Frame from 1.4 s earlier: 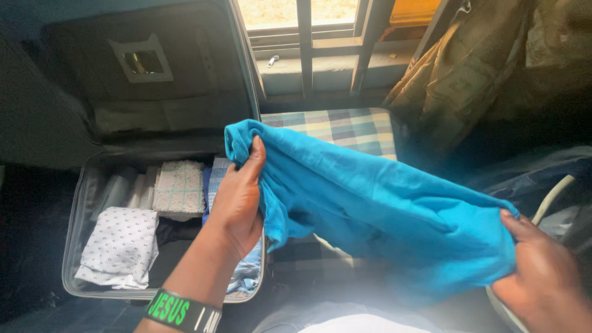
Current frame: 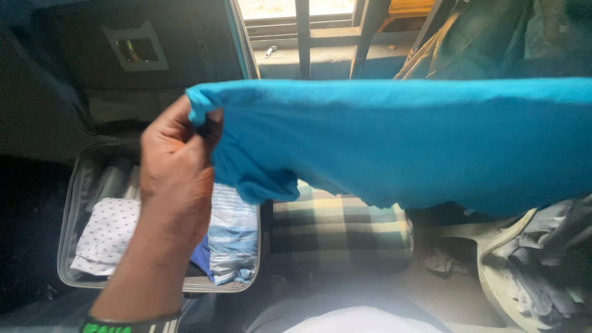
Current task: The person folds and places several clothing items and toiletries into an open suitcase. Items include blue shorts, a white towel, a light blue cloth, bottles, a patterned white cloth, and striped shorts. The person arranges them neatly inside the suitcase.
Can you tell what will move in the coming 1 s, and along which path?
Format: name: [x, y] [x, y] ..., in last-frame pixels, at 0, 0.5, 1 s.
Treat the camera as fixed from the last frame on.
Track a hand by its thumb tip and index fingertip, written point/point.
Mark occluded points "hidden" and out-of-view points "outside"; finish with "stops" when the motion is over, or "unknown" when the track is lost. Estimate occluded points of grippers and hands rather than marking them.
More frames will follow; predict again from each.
blue T-shirt: [407, 141] [408, 161] [423, 130]
left hand: [220, 115]/[231, 115] [227, 142]/[236, 143] [286, 85]/[300, 91]

